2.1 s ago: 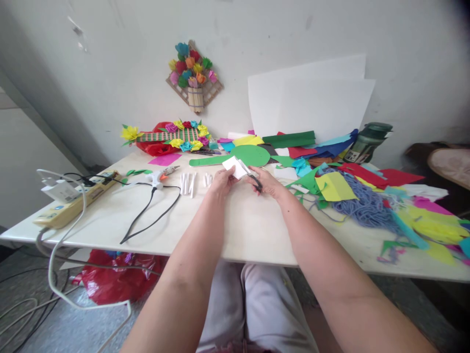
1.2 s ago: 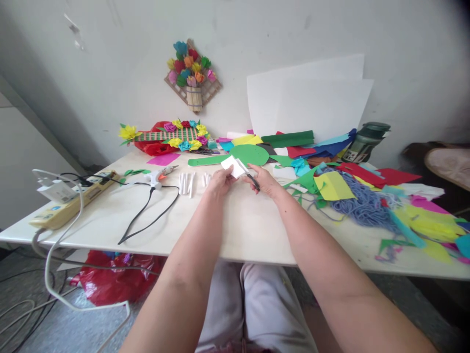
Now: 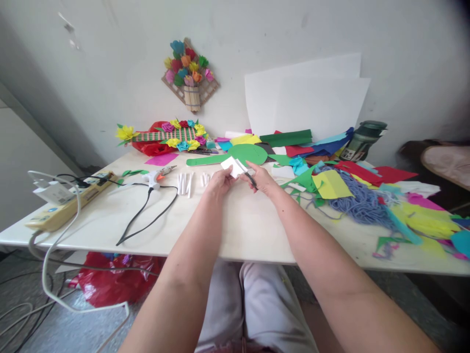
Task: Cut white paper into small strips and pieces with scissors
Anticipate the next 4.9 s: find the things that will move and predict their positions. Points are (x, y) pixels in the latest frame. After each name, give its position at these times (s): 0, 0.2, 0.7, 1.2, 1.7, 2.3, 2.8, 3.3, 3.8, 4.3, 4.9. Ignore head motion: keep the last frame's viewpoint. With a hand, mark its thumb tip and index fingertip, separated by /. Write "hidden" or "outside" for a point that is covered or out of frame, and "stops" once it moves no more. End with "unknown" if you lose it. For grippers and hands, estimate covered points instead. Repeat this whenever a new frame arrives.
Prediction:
black-handled scissors: (248, 176) (249, 177) (249, 176) (248, 176) (248, 176) (249, 177) (248, 176) (248, 176) (249, 175) (252, 173) (265, 166)
right hand: (237, 176)/(245, 162) (239, 175)/(248, 162) (238, 175)/(246, 162) (237, 174)/(245, 162) (236, 175)/(245, 162) (239, 174)/(245, 164) (239, 171)/(246, 162) (241, 171)/(242, 165) (242, 170)/(245, 164) (248, 168)/(246, 169) (260, 162)/(257, 168)

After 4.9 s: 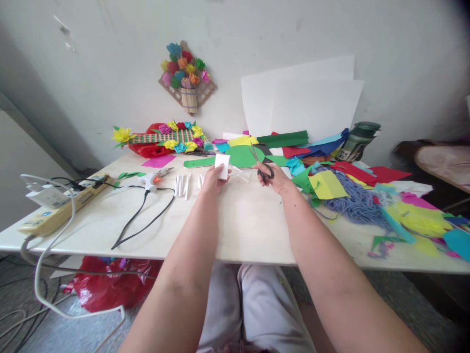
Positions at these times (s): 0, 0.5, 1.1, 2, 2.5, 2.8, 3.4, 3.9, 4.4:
white paper piece: (222, 165) (221, 163) (225, 163) (235, 166) (234, 167) (233, 167) (236, 169) stops
black-handled scissors: (261, 168) (262, 170) (257, 177) (251, 179) stops
left hand: (224, 164)/(223, 162) (221, 161)/(222, 163) (224, 162)/(225, 165) (234, 166)/(235, 172) (233, 166)/(234, 170) (232, 166)/(232, 171) (235, 169)/(235, 173) stops
right hand: (257, 163)/(254, 169) (256, 166)/(258, 174) (250, 176)/(255, 182) (242, 180)/(247, 185) (242, 180)/(242, 182) (241, 181)/(239, 174) stops

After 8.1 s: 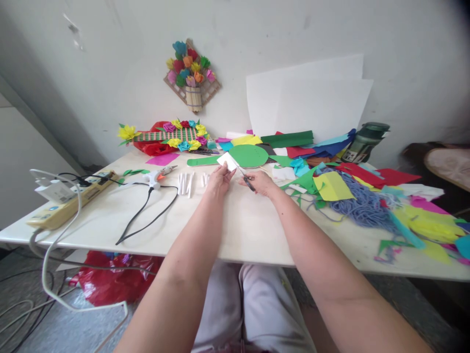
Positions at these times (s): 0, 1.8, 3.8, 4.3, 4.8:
white paper piece: (227, 161) (230, 164) (231, 165) (230, 166) (235, 168)
left hand: (227, 163)/(226, 164) (229, 166)/(229, 167) (233, 164)/(232, 166) (231, 165)/(230, 166) (237, 166)/(236, 168)

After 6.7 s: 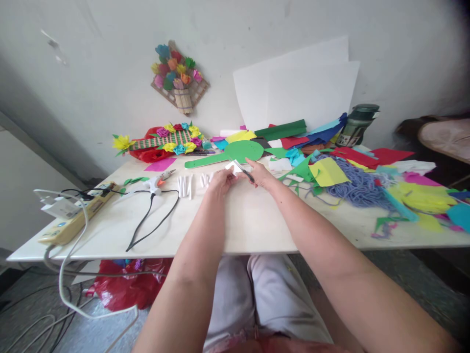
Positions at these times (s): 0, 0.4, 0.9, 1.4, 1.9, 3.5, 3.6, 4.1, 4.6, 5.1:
white paper piece: (233, 167) (233, 169) (231, 167) (230, 163) (231, 163) (224, 161) stops
left hand: (235, 166)/(234, 168) (233, 168)/(234, 168) (234, 169)/(234, 167) (233, 165)/(231, 164) (235, 163)/(236, 162) (228, 161)/(226, 164) stops
right hand: (236, 174)/(245, 158) (235, 176)/(244, 160) (237, 174)/(245, 162) (243, 167)/(242, 174) (246, 166)/(241, 175) unknown

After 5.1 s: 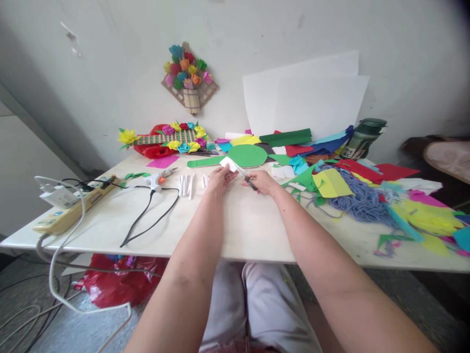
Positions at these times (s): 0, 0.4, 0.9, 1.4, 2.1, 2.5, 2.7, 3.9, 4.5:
right hand: (241, 184)/(244, 184) (241, 183)/(243, 182) (241, 183)/(243, 179) (241, 183)/(241, 174) (240, 182)/(241, 167) (239, 182)/(243, 166) (240, 181)/(245, 165) (240, 181)/(246, 161) (241, 181)/(248, 163)

